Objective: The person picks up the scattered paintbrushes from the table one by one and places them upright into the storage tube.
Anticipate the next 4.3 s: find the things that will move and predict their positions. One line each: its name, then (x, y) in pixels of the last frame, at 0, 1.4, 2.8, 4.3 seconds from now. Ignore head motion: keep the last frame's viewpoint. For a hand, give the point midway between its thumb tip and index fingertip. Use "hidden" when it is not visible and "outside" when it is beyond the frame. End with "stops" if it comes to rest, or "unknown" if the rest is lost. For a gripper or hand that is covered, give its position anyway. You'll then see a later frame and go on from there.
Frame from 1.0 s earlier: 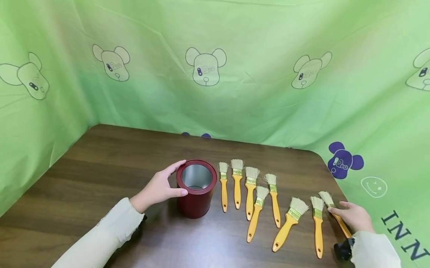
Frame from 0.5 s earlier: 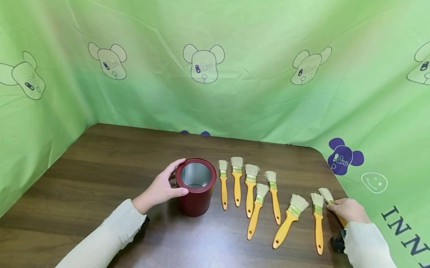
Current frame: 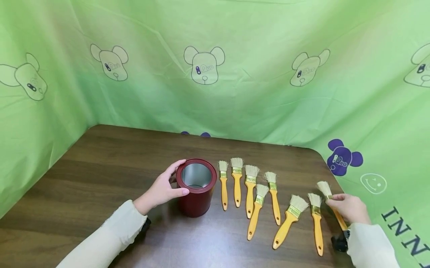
yellow-handled paintbrush: hidden (264, 158) (208, 141) (204, 181)

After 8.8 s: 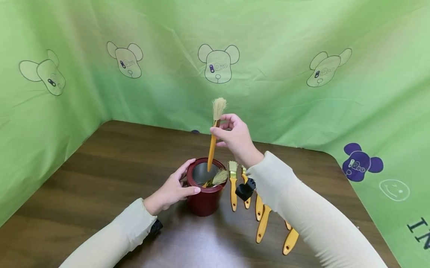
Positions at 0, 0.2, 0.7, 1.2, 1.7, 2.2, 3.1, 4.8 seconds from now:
yellow-handled paintbrush: (215, 133) (210, 139) (204, 149) (205, 173) stops
wide yellow-handled paintbrush: (293, 237) (293, 237) (293, 237) (293, 237) (293, 237) (293, 237) (305, 229) (311, 223)
right hand: (226, 125) (220, 132) (214, 141) (218, 145) (255, 158) (291, 179) (316, 211) (314, 214)

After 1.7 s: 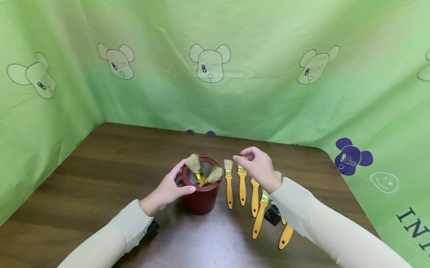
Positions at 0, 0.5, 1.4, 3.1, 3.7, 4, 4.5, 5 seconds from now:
wide yellow-handled paintbrush: (288, 233) (288, 233) (295, 222) (301, 216) (300, 197) (292, 182) (269, 165) (241, 137)
right hand: (248, 156) (284, 175) (310, 206) (308, 209) (305, 187) (300, 173) (282, 156) (254, 127)

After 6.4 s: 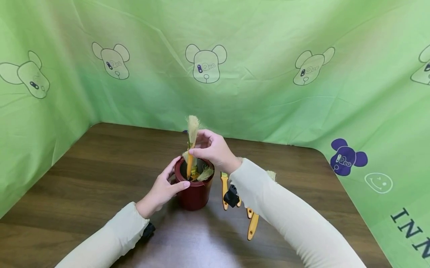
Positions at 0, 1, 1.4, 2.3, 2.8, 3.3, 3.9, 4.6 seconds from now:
wide yellow-handled paintbrush: (191, 147) (188, 168) stops
yellow-handled paintbrush: (271, 176) (271, 176) (271, 176) (273, 197) (273, 197) (277, 195) (274, 186) (271, 164)
right hand: (202, 144) (213, 143) (254, 154) (285, 184) (283, 188) (284, 189) (283, 175) (283, 159)

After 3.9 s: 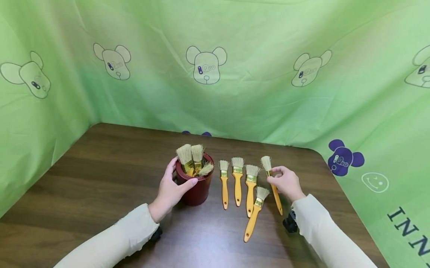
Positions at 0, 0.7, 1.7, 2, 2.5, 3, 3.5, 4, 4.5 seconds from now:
yellow-handled paintbrush: (273, 185) (268, 164) (232, 136) (226, 130) (209, 135) (206, 141) (199, 161) stops
right hand: (281, 175) (282, 158) (247, 131) (240, 126) (222, 130) (219, 138) (218, 144) (258, 159) (273, 205)

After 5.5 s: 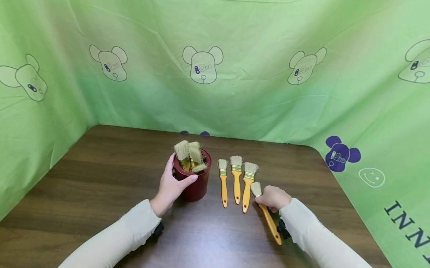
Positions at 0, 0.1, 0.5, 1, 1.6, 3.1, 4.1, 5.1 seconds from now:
yellow-handled paintbrush: (265, 211) (268, 210) (270, 200) (255, 171) (247, 154) (208, 126) (207, 149) (200, 154)
right hand: (272, 202) (273, 202) (275, 198) (265, 165) (261, 150) (219, 122) (219, 146) (258, 173)

